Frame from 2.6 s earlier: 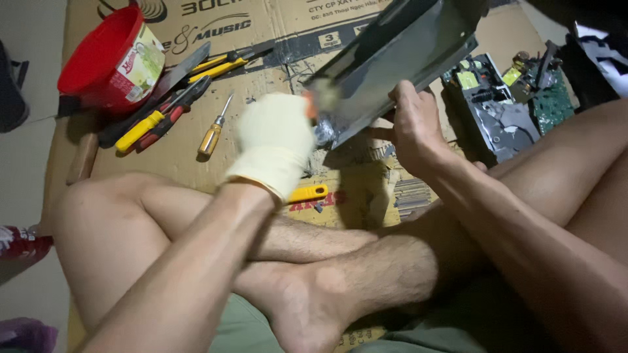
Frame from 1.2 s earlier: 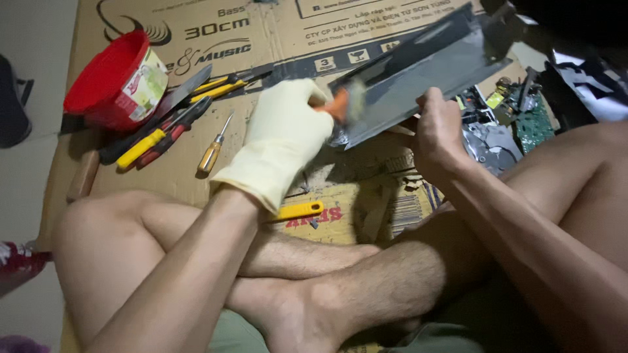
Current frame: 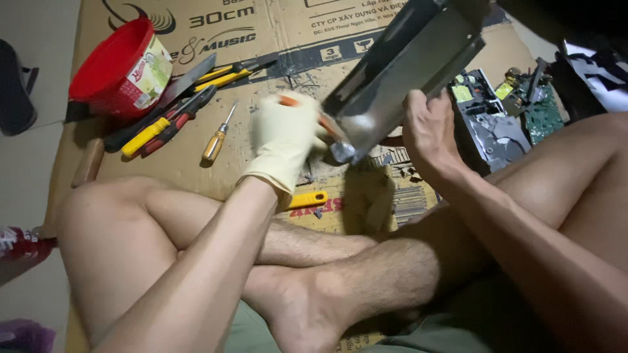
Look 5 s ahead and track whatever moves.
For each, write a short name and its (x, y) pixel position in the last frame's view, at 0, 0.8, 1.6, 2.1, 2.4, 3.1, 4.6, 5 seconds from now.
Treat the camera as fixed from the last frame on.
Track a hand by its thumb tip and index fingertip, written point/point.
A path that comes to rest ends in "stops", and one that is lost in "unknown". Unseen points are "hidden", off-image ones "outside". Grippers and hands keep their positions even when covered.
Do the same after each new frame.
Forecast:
gray bent metal casing: (402, 76) (404, 75) (401, 76) (395, 80) (391, 81) (384, 89) (383, 98) (377, 109)
orange-handled paintbrush: (324, 122) (301, 92) (295, 109) (233, 130) (228, 147) (244, 151) stops
yellow-handled knife: (293, 202) (293, 202) (293, 202) (293, 202) (293, 202) (278, 198) (274, 177) (274, 177)
left hand: (314, 107)/(318, 112) (319, 97)/(313, 99) (317, 114)/(315, 108) (238, 144)/(203, 117) (237, 185)/(234, 178) (271, 204)/(267, 199) (220, 144)/(212, 145) (212, 153)/(195, 147)
right hand: (415, 108)/(408, 112) (417, 101)/(406, 121) (403, 112)/(398, 125) (376, 114)/(388, 111) (394, 119)/(408, 122) (376, 113)/(381, 111) (379, 120)/(387, 128) (363, 132)/(383, 134)

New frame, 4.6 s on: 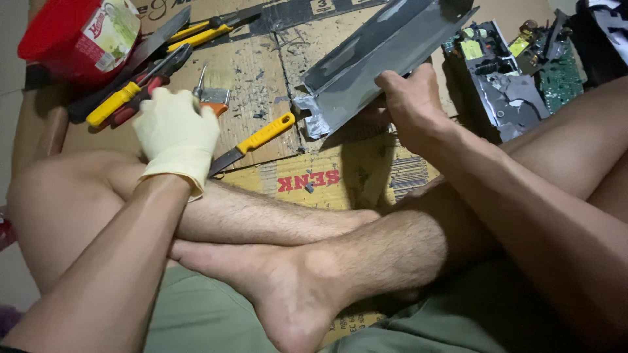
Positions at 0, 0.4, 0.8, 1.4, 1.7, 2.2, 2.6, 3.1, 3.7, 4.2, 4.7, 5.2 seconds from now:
gray bent metal casing: (385, 56) (378, 69) (375, 85) (373, 76) (386, 87) (391, 97) (391, 98) (394, 99) (393, 94) (393, 97) (393, 99) (395, 93)
small amber-handled screwdriver: (198, 90) (198, 106) (211, 106) (220, 95) (265, 109) hidden hidden hidden hidden hidden hidden hidden
left hand: (202, 112)/(194, 115) (193, 123)/(174, 116) (186, 118)/(177, 119) (218, 111)/(213, 122) (254, 130)/(264, 115) (303, 122)/(311, 129) (331, 131)/(335, 137) (337, 114)/(340, 121) (337, 117)/(340, 122) (333, 106)/(336, 112) (331, 106)/(335, 111) (345, 106)/(347, 111)
right hand: (380, 82)/(388, 91) (361, 96)/(383, 100) (376, 110)/(379, 122) (375, 95)/(376, 109) (363, 106)/(374, 120) (367, 120)/(372, 132) (367, 126)/(370, 138) (363, 119)/(367, 130) stops

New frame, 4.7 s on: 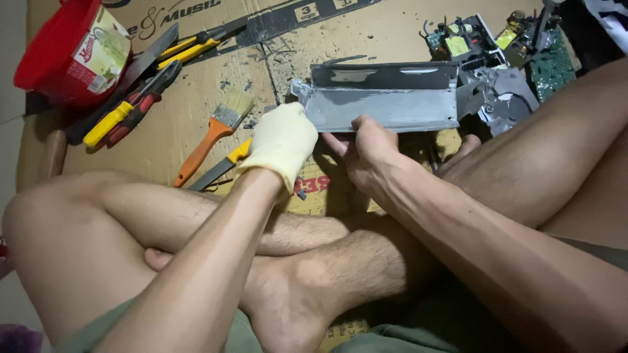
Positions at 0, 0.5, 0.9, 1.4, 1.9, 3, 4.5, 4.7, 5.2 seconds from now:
left hand: (315, 110)/(321, 115) (329, 110)/(333, 114) (327, 105)/(332, 109) (321, 96)/(326, 100) (323, 94)/(328, 98) (330, 98)/(335, 101) (330, 101)/(333, 101) stops

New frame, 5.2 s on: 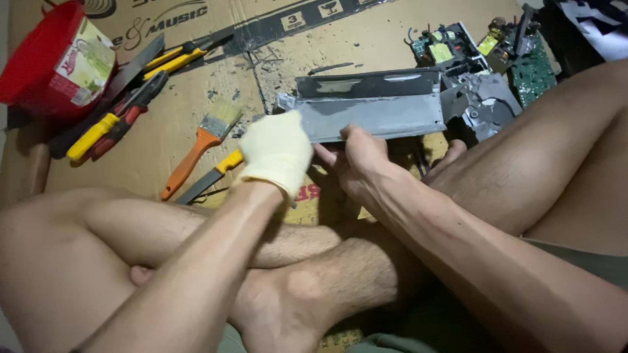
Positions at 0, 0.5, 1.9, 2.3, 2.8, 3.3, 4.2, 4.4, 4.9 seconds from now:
gray bent metal casing: (367, 106) (366, 107) (359, 102) (373, 69) (379, 54) (377, 53) (385, 48) (390, 46) (389, 40)
orange-handled paintbrush: (204, 140) (204, 140) (204, 140) (204, 140) (193, 145) (256, 116) (267, 98) (280, 102) (276, 92)
small amber-handled screwdriver: hidden hidden (217, 129) (205, 121) (202, 169) stops
left hand: (316, 115)/(319, 114) (312, 113)/(316, 112) (220, 140)/(224, 133) (231, 146)/(223, 143) (185, 166)/(177, 166) (253, 128)/(263, 134) (292, 107)/(298, 118) (296, 116)/(308, 126) (301, 93)/(318, 101)
right hand: (341, 130)/(347, 141) (343, 133)/(348, 143) (333, 128)/(329, 150) (355, 104)/(364, 113) (380, 98)/(393, 102) (357, 96)/(379, 101) (366, 95)/(383, 108) (371, 93)/(389, 104) (361, 96)/(376, 106)

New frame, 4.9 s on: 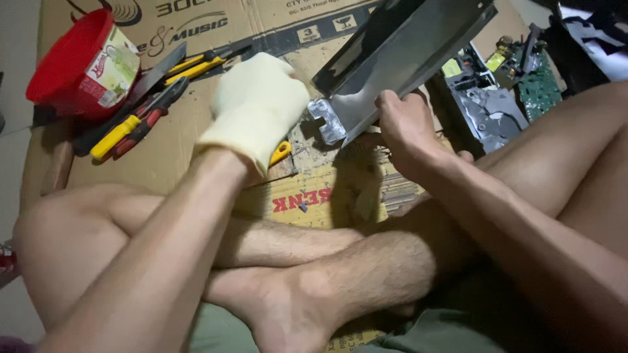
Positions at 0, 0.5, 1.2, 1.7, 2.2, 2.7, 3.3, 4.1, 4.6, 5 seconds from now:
gray bent metal casing: (402, 54) (410, 52) (378, 88) (367, 100) (350, 118) (335, 129) (352, 126) (345, 132) (337, 147) (332, 147)
orange-handled paintbrush: (306, 97) (303, 92) (193, 104) (186, 115) stops
yellow-handled knife: (273, 156) (273, 156) (273, 156) (241, 172) (206, 120) (217, 139) (233, 144) (232, 140) (171, 147) (187, 129)
left hand: (318, 101)/(333, 109) (289, 90)/(310, 90) (189, 130)/(189, 122) (248, 176)/(243, 171) (216, 132)/(212, 119) (225, 124)/(234, 100) (244, 157)/(238, 148) (239, 149)/(258, 151) (253, 134)/(237, 142) (266, 130)/(252, 132)
right hand: (374, 106)/(387, 116) (382, 105)/(392, 115) (368, 110)/(368, 116) (359, 121)/(362, 125) (348, 130)/(348, 141) (336, 123)/(344, 133) (354, 126)/(347, 112) (333, 82)/(347, 87) (326, 140)/(346, 121) (326, 141)/(343, 121)

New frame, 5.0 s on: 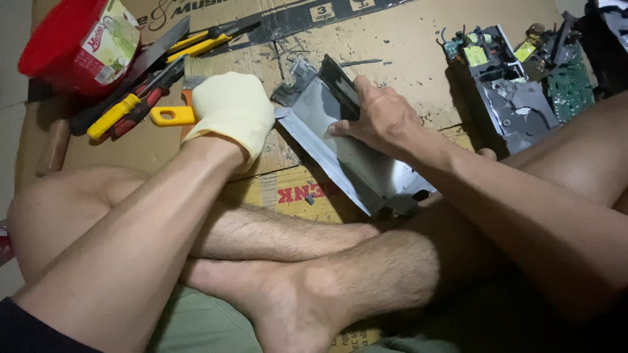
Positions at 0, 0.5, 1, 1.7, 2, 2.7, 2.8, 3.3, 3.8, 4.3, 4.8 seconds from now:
yellow-handled knife: (194, 116) (206, 109) (202, 101) (200, 109) (208, 119) (216, 154) (214, 152) (214, 152) (213, 162) (205, 171) (201, 137)
left hand: (277, 118)/(262, 119) (281, 118)/(271, 113) (264, 122)/(261, 116) (281, 121)/(275, 119) (283, 119)/(278, 116) (289, 140)/(288, 135) (287, 137)/(286, 133) (286, 135)/(288, 132) (289, 134)/(293, 130) (284, 143)/(291, 139) (272, 133)/(283, 131)

